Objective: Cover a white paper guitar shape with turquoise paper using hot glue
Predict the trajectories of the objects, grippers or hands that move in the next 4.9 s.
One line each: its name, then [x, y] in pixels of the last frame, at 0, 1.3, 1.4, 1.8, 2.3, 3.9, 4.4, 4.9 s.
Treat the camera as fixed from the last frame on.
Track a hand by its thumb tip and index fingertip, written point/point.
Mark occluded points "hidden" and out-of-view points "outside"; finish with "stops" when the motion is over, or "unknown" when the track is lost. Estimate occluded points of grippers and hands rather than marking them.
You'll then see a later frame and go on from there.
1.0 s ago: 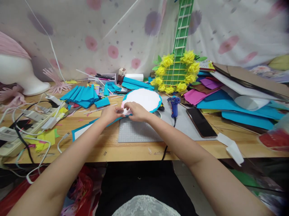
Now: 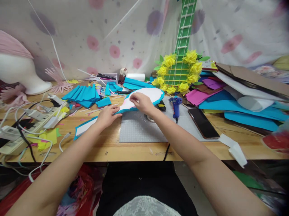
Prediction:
white guitar cutout with turquoise paper backing: [128, 103] [131, 102] [131, 102] [130, 102] [131, 104] [120, 109] [112, 93] [114, 100]
blue hot glue gun: [176, 104] [176, 104] [176, 104] [176, 104] [176, 104] [179, 103] [175, 102] [142, 104]
left hand: [121, 114]/[121, 109] [125, 121]/[122, 108] [124, 125]/[122, 111] [122, 118]/[121, 115] [127, 117]/[123, 112] [120, 116]/[114, 115] [115, 100]/[114, 102] [114, 105]/[107, 104]
right hand: [131, 99]/[130, 100] [127, 118]/[126, 113] [126, 118]/[126, 113] [124, 116]/[126, 113] [140, 99]/[135, 98] [172, 104]/[174, 104] [169, 104]/[169, 102] [138, 106]/[141, 111]

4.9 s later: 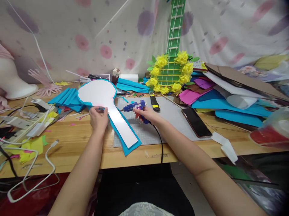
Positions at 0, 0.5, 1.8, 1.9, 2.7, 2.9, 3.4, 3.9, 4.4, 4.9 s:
blue hot glue gun: [136, 107] [133, 108] [129, 105] [129, 105] [131, 107] [131, 107] [128, 104] stops
left hand: [106, 108]/[99, 107] [110, 110]/[108, 118] [108, 111]/[108, 117] [108, 111]/[108, 117] [105, 110]/[106, 116] [104, 109]/[106, 116] [105, 109]/[106, 116] [103, 109]/[105, 116] [101, 108]/[103, 114] [101, 108]/[102, 115]
right hand: [132, 108]/[136, 113] [130, 109]/[133, 114] [126, 107]/[128, 113] [125, 107]/[128, 112] [127, 109]/[131, 115] [128, 110]/[131, 115] [125, 108]/[127, 111] [124, 107]/[126, 108] [123, 108]/[125, 111] [124, 108]/[126, 112]

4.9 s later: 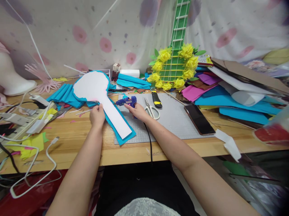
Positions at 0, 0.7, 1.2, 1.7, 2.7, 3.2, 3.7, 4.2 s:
blue hot glue gun: [128, 101] [131, 103] [132, 105] [134, 105] [136, 107] [137, 108] [138, 109] [139, 111]
right hand: [124, 104]/[127, 109] [127, 106]/[133, 111] [129, 108]/[136, 112] [131, 109]/[139, 113] [134, 111]/[137, 114] [135, 112]/[141, 115] [137, 113]/[144, 117] [139, 115]/[145, 118]

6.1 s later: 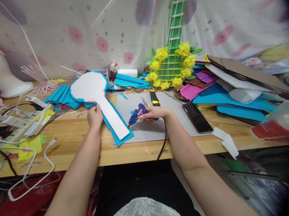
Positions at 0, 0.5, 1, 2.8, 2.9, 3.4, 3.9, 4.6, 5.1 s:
blue hot glue gun: [139, 113] [137, 111] [148, 94] [174, 103] stops
left hand: [98, 105]/[100, 112] [98, 105]/[99, 112] [99, 106]/[101, 113] [103, 107]/[106, 113] stops
right hand: [138, 119]/[147, 119] [137, 118]/[143, 119] [145, 98]/[145, 103] [114, 98]/[107, 103] [113, 99]/[105, 103] [111, 101]/[108, 102] [114, 97]/[110, 97] [113, 96]/[110, 97] [114, 102]/[114, 99]

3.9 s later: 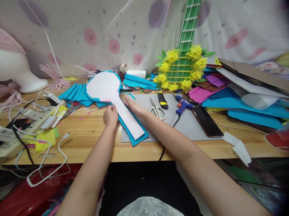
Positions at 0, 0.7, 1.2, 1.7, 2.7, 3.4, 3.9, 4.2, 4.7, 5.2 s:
white guitar cutout with turquoise paper backing: [113, 98] [112, 99] [112, 98] [109, 96] [109, 96] [110, 92] [110, 88] stops
left hand: [114, 105]/[116, 111] [114, 105]/[116, 110] [112, 104]/[115, 109] [108, 104]/[111, 107] [108, 104]/[111, 107] [121, 102]/[119, 109] [121, 98]/[120, 105] [120, 98]/[118, 103] stops
right hand: [124, 96]/[119, 96] [123, 95]/[119, 96] [124, 101]/[123, 98] [121, 114]/[120, 105] [133, 112]/[128, 112] [137, 102]/[132, 101] [133, 95]/[129, 96] [128, 101]/[129, 96] [135, 101]/[129, 97] [133, 107]/[129, 93]

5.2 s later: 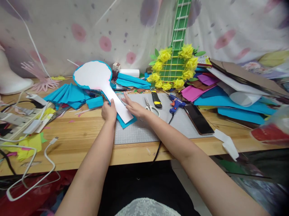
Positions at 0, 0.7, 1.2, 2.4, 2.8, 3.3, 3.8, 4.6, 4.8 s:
white guitar cutout with turquoise paper backing: [104, 87] [101, 87] [99, 87] [99, 87] [96, 87] [96, 86] stops
left hand: [112, 99]/[111, 103] [109, 99]/[108, 102] [110, 99]/[110, 103] [125, 106]/[108, 102] [121, 105]/[106, 101] stops
right hand: [127, 107]/[122, 92] [126, 112]/[122, 100] [129, 104]/[128, 90] [133, 104]/[132, 98] [129, 109]/[127, 105] [129, 109]/[127, 106] [128, 111]/[129, 100] [135, 108]/[130, 102] [133, 106]/[132, 105]

